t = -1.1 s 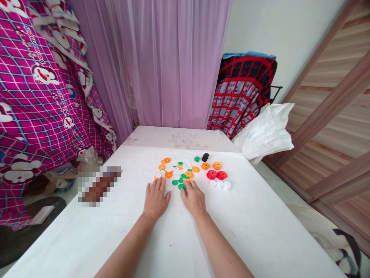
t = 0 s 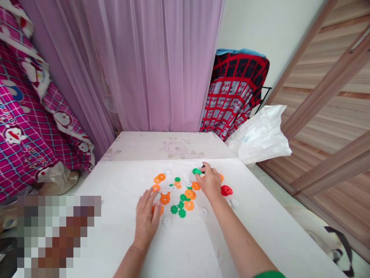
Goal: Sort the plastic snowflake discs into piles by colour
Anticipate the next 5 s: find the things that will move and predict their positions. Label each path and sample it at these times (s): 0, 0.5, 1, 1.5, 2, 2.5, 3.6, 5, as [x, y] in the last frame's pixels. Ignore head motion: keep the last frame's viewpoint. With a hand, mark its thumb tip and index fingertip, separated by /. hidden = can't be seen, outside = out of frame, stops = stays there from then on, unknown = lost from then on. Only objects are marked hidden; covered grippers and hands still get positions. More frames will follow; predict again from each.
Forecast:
green snowflake disc: [182, 213] [182, 213] [182, 213] [182, 213] [183, 213] [196, 173] stops
orange snowflake disc: [190, 194] [190, 194] [190, 194] [190, 194] [190, 194] [190, 194] [190, 194] [219, 175]
right hand: [199, 175]/[202, 164] [197, 170]/[200, 161] [191, 201]/[188, 202] [184, 216]/[182, 210] [186, 215]/[184, 206] [198, 177]/[199, 169] [197, 189]/[194, 190] [220, 176]/[224, 170]

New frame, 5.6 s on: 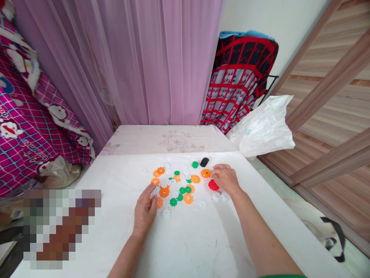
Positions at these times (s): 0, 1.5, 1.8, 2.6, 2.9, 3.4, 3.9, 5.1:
orange snowflake disc: [195, 179] [195, 179] [194, 179] [195, 178] [195, 178] [211, 164] [219, 168] [218, 170]
right hand: [216, 175]/[211, 178] [195, 182]/[193, 178] [195, 182]/[193, 178] [195, 181]/[195, 177] [197, 180]/[195, 178] [216, 164]/[214, 163] [223, 166]/[222, 168] [201, 185]/[199, 180]

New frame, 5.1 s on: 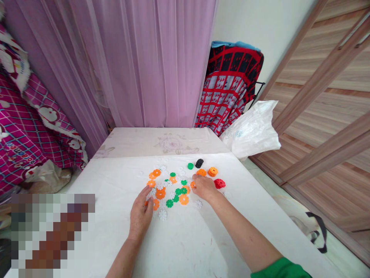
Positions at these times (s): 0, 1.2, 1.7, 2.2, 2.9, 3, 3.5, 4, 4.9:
orange snowflake disc: [193, 185] [193, 184] [213, 165] [213, 170] stops
left hand: [150, 198]/[151, 189] [151, 198]/[152, 188] [151, 198]/[152, 188] [151, 199]/[152, 188] [151, 198]/[152, 189] [151, 198]/[153, 189] [151, 199]/[153, 188] [144, 179]/[139, 171] [163, 186]/[164, 177]
right hand: [196, 186]/[194, 181] [194, 187]/[192, 183] [217, 164]/[214, 164] [217, 167]/[216, 169] [183, 178]/[182, 171] [181, 176]/[182, 169] [175, 173]/[173, 167] [163, 165]/[163, 159] [180, 195]/[181, 185]

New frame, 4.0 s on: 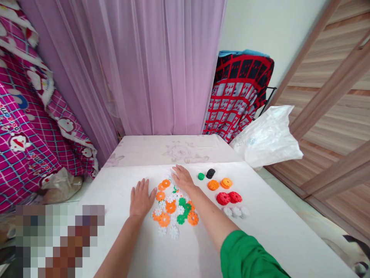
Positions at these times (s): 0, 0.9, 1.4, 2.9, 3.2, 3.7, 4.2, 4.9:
orange snowflake disc: [193, 219] [191, 218] [189, 223] [179, 226] [180, 225] [197, 199] [196, 200] [201, 189]
left hand: [153, 189]/[148, 180] [173, 198]/[173, 188] [171, 240]/[163, 214] [164, 235]/[164, 218] [159, 216]/[161, 207] [155, 208]/[156, 199] [157, 210]/[159, 201] [157, 211]/[159, 201]
right hand: [173, 174]/[172, 168] [192, 209]/[192, 197] [196, 219]/[190, 211] [183, 227]/[181, 216] [178, 229]/[178, 216] [195, 202]/[198, 195] [197, 208]/[192, 200] [199, 197]/[198, 190]

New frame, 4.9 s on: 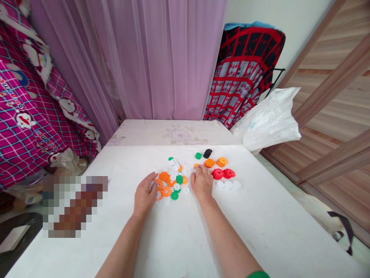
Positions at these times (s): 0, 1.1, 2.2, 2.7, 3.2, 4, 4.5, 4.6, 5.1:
orange snowflake disc: [184, 180] [185, 179] [186, 181] [188, 184] [192, 178] [198, 166] stops
right hand: [194, 173]/[194, 167] [185, 183]/[183, 176] [188, 180]/[187, 180] [192, 180]/[190, 180] [193, 176]/[194, 176] [198, 168]/[196, 166] [198, 169]/[197, 169] [199, 169]/[198, 170] [202, 172]/[199, 172]

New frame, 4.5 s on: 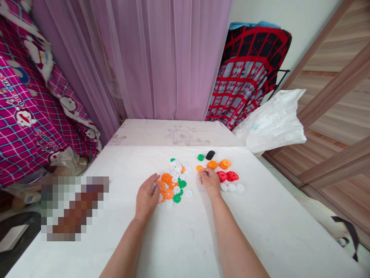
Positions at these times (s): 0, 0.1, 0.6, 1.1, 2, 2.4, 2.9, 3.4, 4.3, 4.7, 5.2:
orange snowflake disc: [183, 170] [183, 170] [183, 170] [183, 170] [184, 170] [184, 170] [198, 168] stops
right hand: [201, 170]/[200, 171] [201, 171]/[200, 171] [204, 174]/[201, 174] [197, 175]/[194, 173] [179, 173]/[181, 169] [182, 173]/[182, 164] [200, 169]/[201, 169] [203, 168]/[201, 168] [201, 172]/[199, 168] [194, 173]/[191, 168] [185, 176]/[181, 177]

